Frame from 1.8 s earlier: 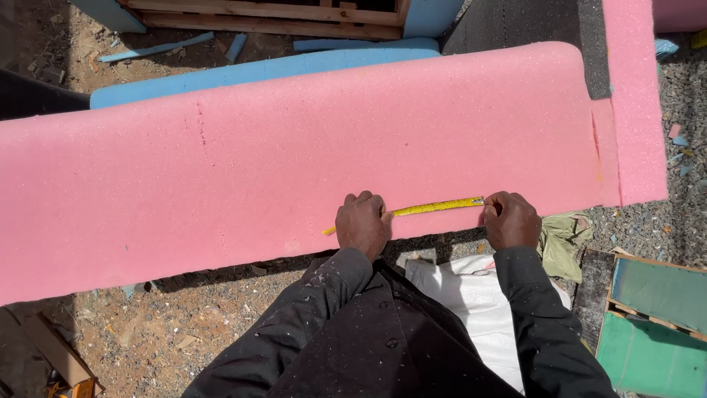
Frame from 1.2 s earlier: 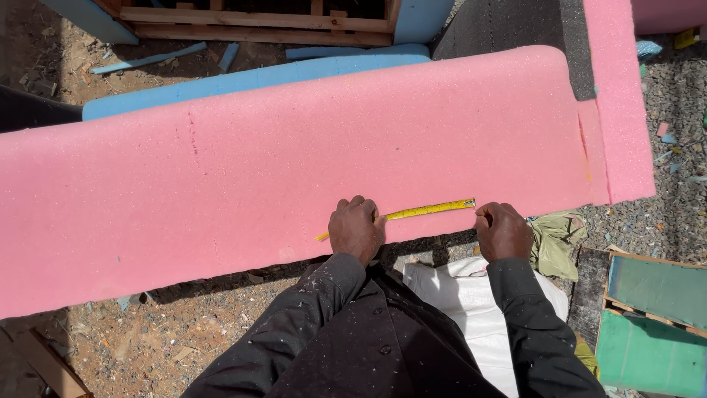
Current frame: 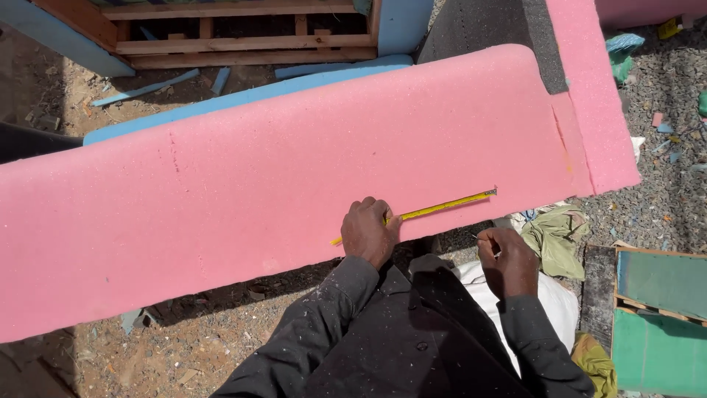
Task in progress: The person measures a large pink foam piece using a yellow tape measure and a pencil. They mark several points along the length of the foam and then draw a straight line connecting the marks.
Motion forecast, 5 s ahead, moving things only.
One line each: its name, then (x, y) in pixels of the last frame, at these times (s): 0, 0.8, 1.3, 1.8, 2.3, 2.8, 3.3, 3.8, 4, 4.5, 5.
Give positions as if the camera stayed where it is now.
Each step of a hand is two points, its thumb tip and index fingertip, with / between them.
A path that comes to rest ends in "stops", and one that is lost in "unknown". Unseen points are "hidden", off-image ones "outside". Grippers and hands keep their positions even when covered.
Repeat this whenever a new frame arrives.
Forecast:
yellow tape measure: (415, 213) (469, 202) (469, 201) (473, 202) (473, 201) (470, 202) (465, 203) (314, 195) (246, 198) (241, 194) (279, 185)
small thin marking pencil: (478, 239) (540, 201) (541, 189) (541, 190) (541, 184) (540, 186) (528, 187) (449, 179) (403, 187) (396, 216) (401, 222)
left hand: (398, 220)/(386, 224) (455, 205)/(445, 203) (457, 204)/(444, 207) (460, 205)/(448, 209) (459, 204)/(448, 208) (458, 205)/(447, 208) (456, 205)/(444, 206) (298, 203)/(285, 208) (227, 206)/(219, 213) (226, 199)/(217, 207) (263, 189)/(254, 196)
right hand: (482, 243)/(482, 238) (548, 201)/(546, 200) (548, 196)/(549, 193) (545, 199)/(545, 196) (550, 191)/(547, 188) (546, 190)/(544, 187) (534, 192)/(533, 194) (453, 182)/(453, 183) (401, 190)/(408, 195) (401, 220)/(399, 219) (402, 225)/(403, 225)

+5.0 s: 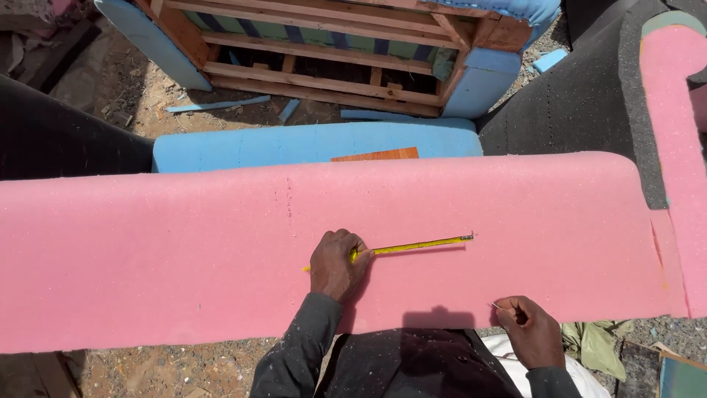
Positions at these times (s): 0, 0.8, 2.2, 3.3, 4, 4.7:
yellow tape measure: (388, 250) (301, 184) (297, 186) (294, 182) (296, 180) (379, 177)
small thin marking pencil: (496, 306) (443, 258) (376, 181) (377, 185) (405, 240) (498, 231)
left hand: (372, 251)/(360, 256) (286, 184)/(274, 185) (283, 186)/(275, 188) (277, 184)/(272, 184) (279, 181)/(273, 184) (364, 178)/(354, 180)
right hand: (500, 311)/(496, 309) (445, 259)/(446, 266) (384, 184)/(381, 186) (384, 192)/(381, 192) (414, 246)/(407, 245) (500, 233)/(499, 233)

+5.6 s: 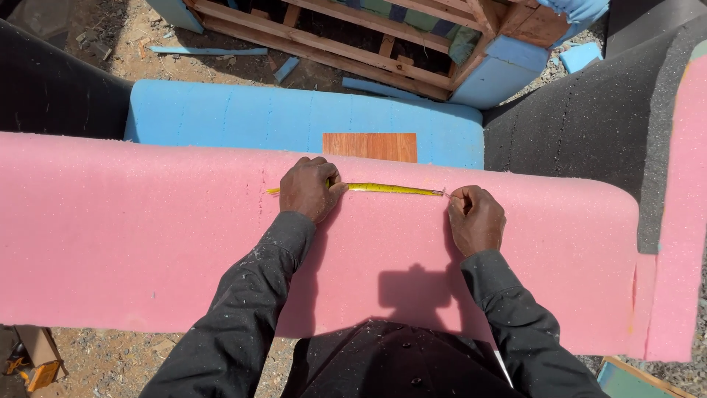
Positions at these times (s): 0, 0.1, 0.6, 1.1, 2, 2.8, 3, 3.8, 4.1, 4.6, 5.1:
yellow tape measure: (360, 187) (361, 187) (363, 186) (364, 184) (447, 199) (454, 194) (456, 193) (460, 194) (460, 194) (459, 193) (546, 207)
small thin marking pencil: (450, 196) (446, 192) (450, 190) (449, 187) (470, 232) (527, 219) (549, 209) (539, 213) (536, 204) (546, 266) (565, 275)
left hand: (345, 185)/(334, 187) (345, 186)/(335, 188) (347, 184)/(337, 187) (347, 183)/(338, 184) (429, 195)/(420, 198) (438, 192)/(430, 194) (439, 191)/(430, 193) (444, 193)/(434, 194) (445, 193)/(433, 195) (443, 192)/(433, 195) (526, 204)/(518, 207)
right hand: (460, 199)/(456, 198) (455, 195)/(451, 194) (459, 192)/(454, 191) (458, 189)/(454, 189) (475, 238)/(471, 236) (531, 224)/(528, 220) (558, 216)/(555, 212) (546, 221)/(544, 218) (544, 210)/(540, 209) (547, 273)/(545, 270) (571, 281)/(565, 277)

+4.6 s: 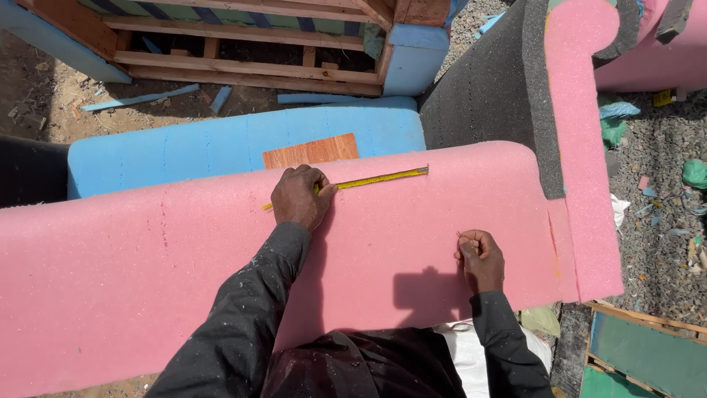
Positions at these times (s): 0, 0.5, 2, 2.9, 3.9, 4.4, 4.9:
yellow tape measure: (349, 185) (435, 179) (439, 172) (439, 172) (438, 181) (341, 247) (264, 271)
small thin marking pencil: (460, 235) (476, 240) (519, 174) (525, 169) (503, 222) (416, 274) (303, 301)
left hand: (334, 187)/(324, 192) (417, 181)/(409, 186) (424, 174)/(415, 177) (424, 172)/(416, 176) (422, 183)/(411, 183) (325, 252)/(315, 255) (249, 271)/(236, 273)
right hand: (461, 241)/(460, 239) (481, 244)/(478, 242) (528, 178)/(523, 175) (535, 169)/(529, 168) (510, 224)/(507, 225) (424, 275)/(421, 278) (307, 305)/(307, 307)

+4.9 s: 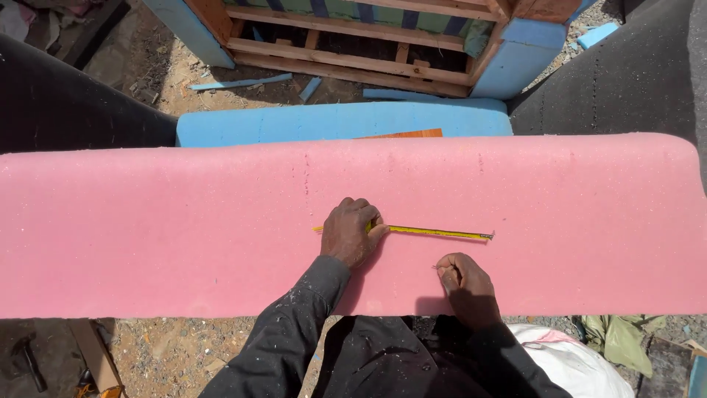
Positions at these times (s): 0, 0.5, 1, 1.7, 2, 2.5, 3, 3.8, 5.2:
yellow tape measure: (403, 230) (307, 207) (310, 202) (290, 205) (212, 168) (221, 153) stops
small thin marking pencil: (437, 266) (425, 280) (370, 279) (297, 278) (303, 268) (304, 269) (297, 272) (274, 228) (219, 166)
left hand: (388, 228)/(375, 228) (291, 210)/(282, 213) (293, 204)/(287, 206) (274, 204)/(263, 211) (198, 169)/(187, 173) (210, 152)/(197, 156) stops
right hand: (445, 270)/(440, 273) (424, 293)/(422, 287) (376, 387)/(378, 383) (298, 282)/(299, 280) (303, 273)/(304, 270) (305, 272)/(307, 270) (296, 273)/(299, 272) (276, 230)/(274, 228) (220, 164)/(221, 164)

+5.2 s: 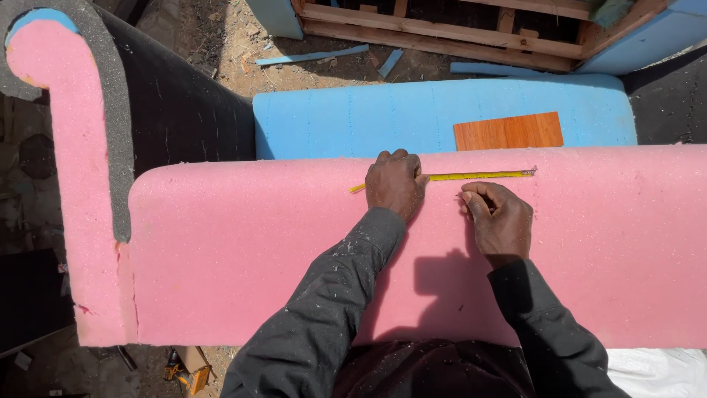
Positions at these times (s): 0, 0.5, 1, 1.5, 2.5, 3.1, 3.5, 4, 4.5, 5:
yellow tape measure: (442, 177) (434, 177) (441, 173) (440, 160) (439, 160) (431, 249) (441, 315) stops
small thin marking pencil: (462, 193) (438, 181) (437, 196) (437, 199) (436, 200) (546, 279) (561, 331) (487, 337) (440, 315) (435, 327)
left hand: (426, 177)/(414, 181) (423, 177)/(414, 180) (422, 173)/(412, 178) (420, 164)/(411, 171) (418, 162)/(412, 169) (414, 248)/(401, 253) (425, 316)/(413, 316) (431, 312)/(417, 314) (428, 308)/(418, 311) (424, 309)/(415, 312)
right hand: (465, 192)/(464, 192) (443, 181)/(443, 182) (441, 199)/(443, 203) (444, 200)/(444, 204) (443, 205)/(440, 203) (549, 287)/(549, 282) (562, 338)/(563, 334) (485, 338)/(489, 336) (444, 322)/(445, 321) (439, 334)/(442, 337)

